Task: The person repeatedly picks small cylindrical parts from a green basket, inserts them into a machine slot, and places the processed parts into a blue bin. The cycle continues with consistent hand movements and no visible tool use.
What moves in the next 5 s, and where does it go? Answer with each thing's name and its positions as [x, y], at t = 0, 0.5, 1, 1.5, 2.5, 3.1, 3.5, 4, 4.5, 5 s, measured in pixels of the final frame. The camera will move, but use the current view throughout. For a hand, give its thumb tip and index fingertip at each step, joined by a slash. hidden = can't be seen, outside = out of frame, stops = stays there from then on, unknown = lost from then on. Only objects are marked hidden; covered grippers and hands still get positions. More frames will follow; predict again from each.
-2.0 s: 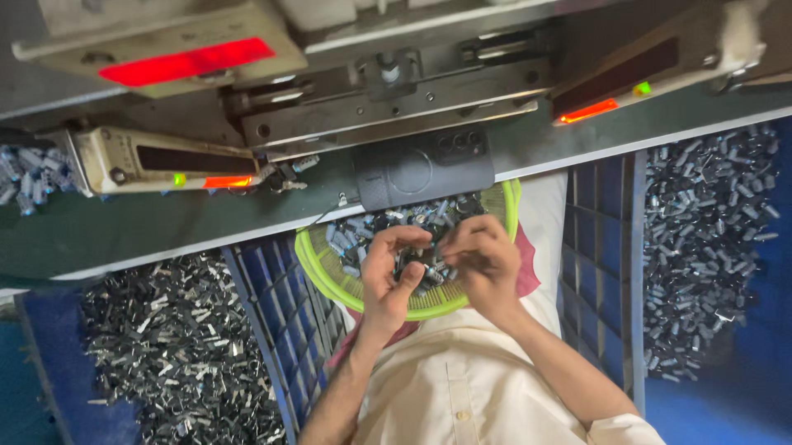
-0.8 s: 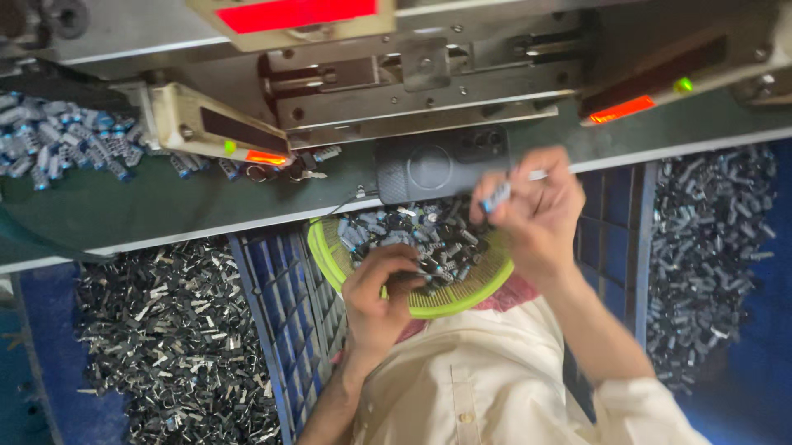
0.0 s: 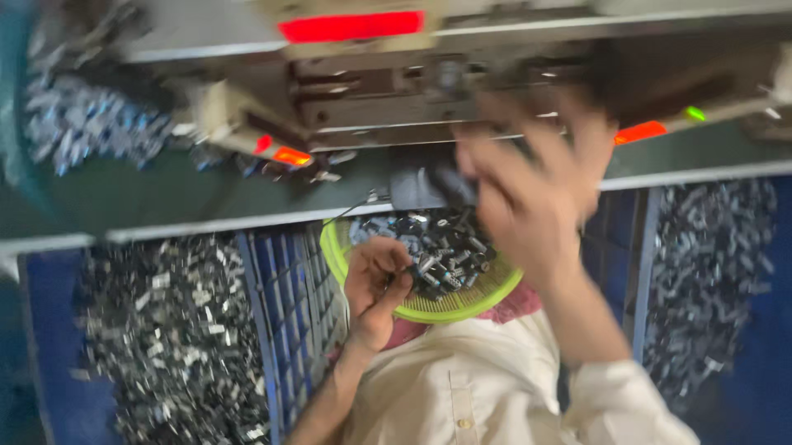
grey lock cylinder with blue cap: hidden [440, 266] [438, 257] [452, 70] [447, 81] hidden hidden hidden hidden hidden
grey lock cylinder with blue cap: hidden hidden hidden hidden [448, 267] [460, 255] [448, 81] [443, 74] [446, 80] [446, 80]
grey lock cylinder with blue cap: hidden hidden hidden hidden hidden hidden hidden hidden [422, 271] [437, 262]
key with black head: hidden hidden hidden hidden hidden [439, 275] [417, 270] hidden hidden hidden
left hand: [407, 276]/[388, 267] [421, 273]/[415, 258] [404, 289]/[413, 275] [419, 265]/[418, 254] [433, 273]/[437, 239] [427, 283]/[438, 277] [423, 274]/[420, 265] [426, 266]/[425, 271] [413, 282]/[399, 259] [419, 273]/[410, 265]
right hand: [485, 176]/[468, 154] [434, 270]/[451, 253] [442, 254]/[443, 245] [458, 68]/[471, 70] [459, 263]/[460, 260] [464, 256]/[481, 247] [475, 106]/[471, 95] [455, 71]/[453, 61] [434, 269]/[435, 265] [440, 265]/[456, 248]

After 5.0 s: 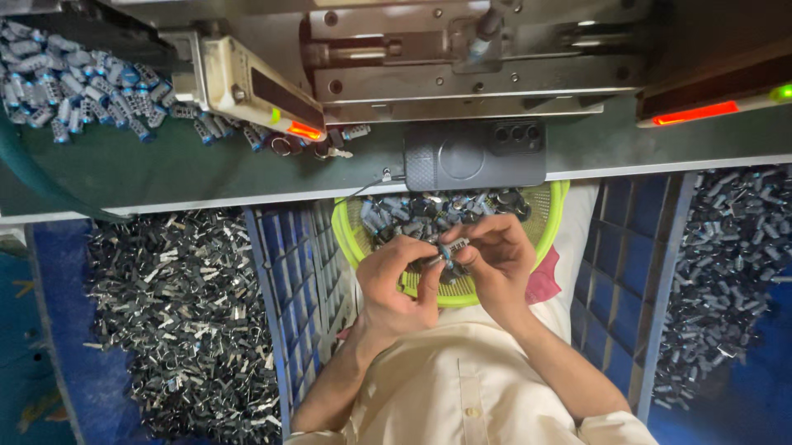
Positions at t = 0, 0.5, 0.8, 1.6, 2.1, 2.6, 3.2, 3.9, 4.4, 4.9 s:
grey lock cylinder with blue cap: [455, 247] [480, 237] [516, 118] [470, 45] [470, 45] hidden hidden hidden hidden hidden
grey lock cylinder with blue cap: hidden hidden hidden hidden [486, 255] [480, 257] [474, 34] [478, 46] [478, 46] hidden
grey lock cylinder with blue cap: hidden hidden hidden hidden hidden hidden hidden [449, 255] [455, 255] [485, 199]
left hand: [438, 259]/[429, 250] [362, 324]/[361, 309] [285, 407]/[303, 386] [499, 257]/[485, 238] [477, 262]/[474, 242] [467, 266]/[460, 251] [444, 257]/[446, 251] [428, 262]/[417, 249] [434, 262]/[433, 256] [374, 280]/[371, 254]
right hand: [459, 250]/[476, 233] [485, 234]/[489, 221] [510, 123]/[549, 114] [523, 189]/[531, 183] [491, 258]/[493, 241] [480, 264]/[508, 256] [502, 36]/[510, 31] [450, 256]/[446, 238] [458, 262]/[470, 244] [489, 204]/[515, 181]

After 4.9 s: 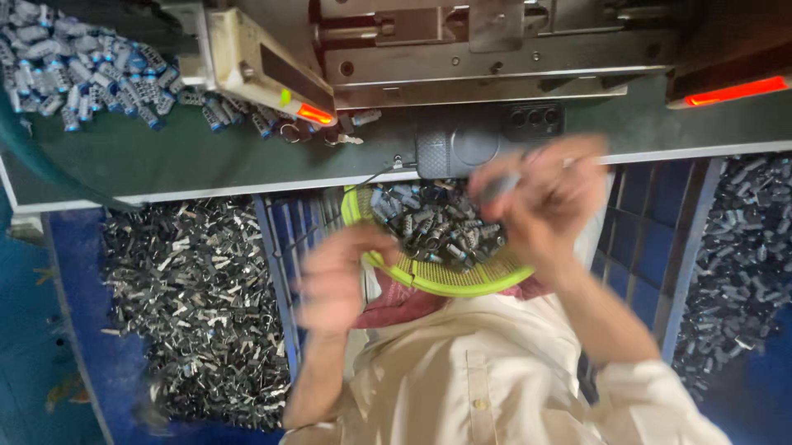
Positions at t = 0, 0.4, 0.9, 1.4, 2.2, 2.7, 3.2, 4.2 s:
grey lock cylinder with blue cap: [499, 187] [496, 17] [483, 27] [483, 27] hidden hidden hidden hidden
grey lock cylinder with blue cap: hidden hidden hidden [479, 254] [553, 181] [487, 22] [492, 28] hidden
grey lock cylinder with blue cap: hidden hidden hidden hidden hidden hidden [461, 253] [488, 4]
key with black head: hidden hidden hidden [458, 251] [422, 244] [417, 270] hidden hidden
left hand: [386, 270]/[382, 243] [443, 255]/[444, 236] [433, 257]/[443, 239] [472, 264]/[469, 250] [422, 246]/[421, 233] [404, 259]/[421, 260] [448, 261]/[432, 227] [471, 253]/[483, 232]
right hand: [504, 191]/[532, 167] [521, 14]/[525, 14] [465, 243]/[478, 228] [504, 258]/[505, 249] [545, 185]/[591, 177] [504, 16]/[511, 11] [470, 249]/[470, 239] [521, 24]/outside

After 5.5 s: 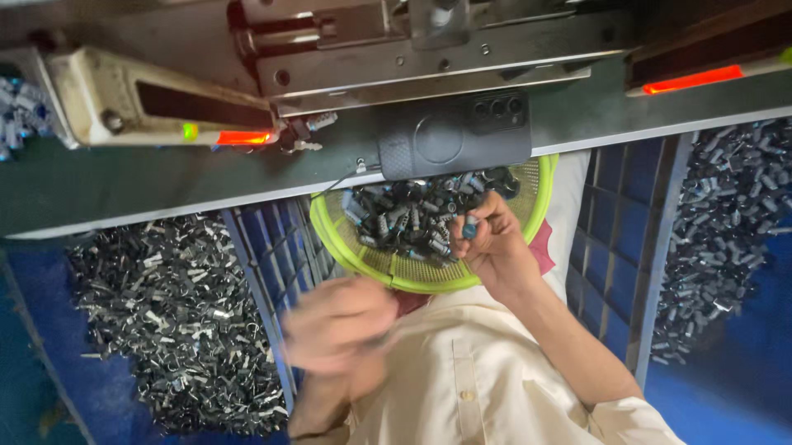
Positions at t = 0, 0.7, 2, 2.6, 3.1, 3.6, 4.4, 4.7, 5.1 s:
grey lock cylinder with blue cap: [469, 227] [440, 9] [435, 13] hidden hidden hidden hidden hidden hidden
grey lock cylinder with blue cap: hidden hidden [483, 221] [447, 2] [447, 8] [447, 8] hidden hidden hidden
grey lock cylinder with blue cap: hidden hidden hidden hidden [441, 263] [453, 255] outside [436, 8] [434, 12]
key with black head: hidden hidden [437, 279] [399, 299] hidden hidden hidden hidden hidden
left hand: [383, 415]/[393, 365] [459, 267]/[454, 248] [436, 309]/[440, 294] [367, 293]/[402, 278] [422, 272]/[412, 262] [428, 277]/[441, 266] [434, 249]/[437, 241] [462, 244]/[450, 229] [460, 267]/[452, 242]
right hand: [473, 223]/[480, 214] [476, 27]/[463, 8] [479, 223]/[486, 206] outside [448, 263]/[441, 247] [457, 263]/[466, 239] outside [488, 21]/[469, 14] [482, 237]/[472, 224]

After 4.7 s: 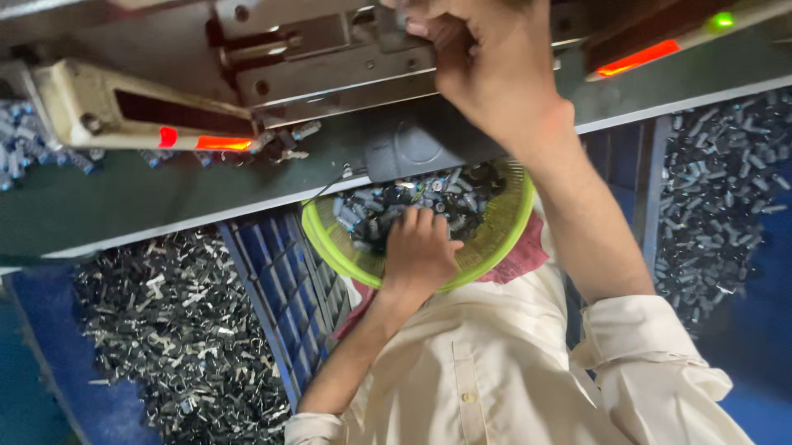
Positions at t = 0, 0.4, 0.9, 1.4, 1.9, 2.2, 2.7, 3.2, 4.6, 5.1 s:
grey lock cylinder with blue cap: hidden hidden [449, 252] [491, 207] outside [412, 15] [412, 15] [412, 15] hidden hidden
grey lock cylinder with blue cap: hidden hidden hidden hidden hidden hidden [435, 240] [472, 211] [408, 12] [408, 12]
key with black head: hidden hidden [424, 254] [405, 255] hidden hidden hidden hidden hidden hidden
left hand: [454, 244]/[441, 230] [451, 265]/[442, 241] [443, 262]/[436, 243] [417, 256]/[411, 250] [384, 276]/[402, 271] [394, 270]/[404, 263] [425, 253]/[414, 236] [175, 343]/[240, 352] [320, 169]/[319, 153] [343, 173]/[336, 171]
right hand: [449, 24]/[429, 18] [469, 232]/[457, 220] [469, 243]/[466, 238] [482, 214]/[499, 188] outside [462, 95]/[447, 97] [440, 245]/[440, 230] [461, 215]/[484, 195] [441, 221]/[436, 218] [441, 216]/[438, 214]

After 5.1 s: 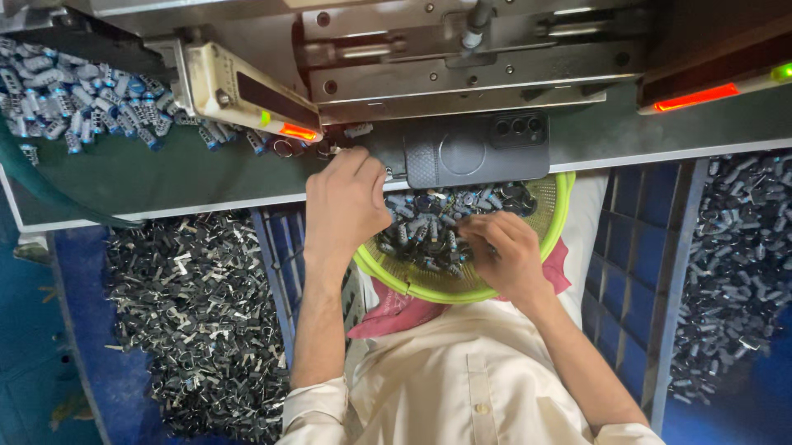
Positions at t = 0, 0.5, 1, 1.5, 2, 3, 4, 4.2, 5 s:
grey lock cylinder with blue cap: hidden hidden hidden hidden [530, 213] [479, 29] hidden hidden hidden
grey lock cylinder with blue cap: hidden hidden hidden hidden hidden hidden [470, 251] [468, 254] [478, 273]
left hand: [381, 180]/[375, 176] [432, 323]/[469, 357] outside [490, 262]/[480, 239] [447, 253]/[440, 245] [418, 261]/[419, 260] [452, 263]/[445, 249] [453, 266]/[450, 253] [466, 284]/[472, 261]
right hand: [469, 234]/[467, 230] [444, 232]/[447, 211] [457, 225]/[457, 210] [498, 255]/[496, 239] [519, 217]/[546, 205] [495, 197]/[479, 162] [472, 255]/[489, 243] [466, 255]/[486, 243] [483, 271]/[473, 252]

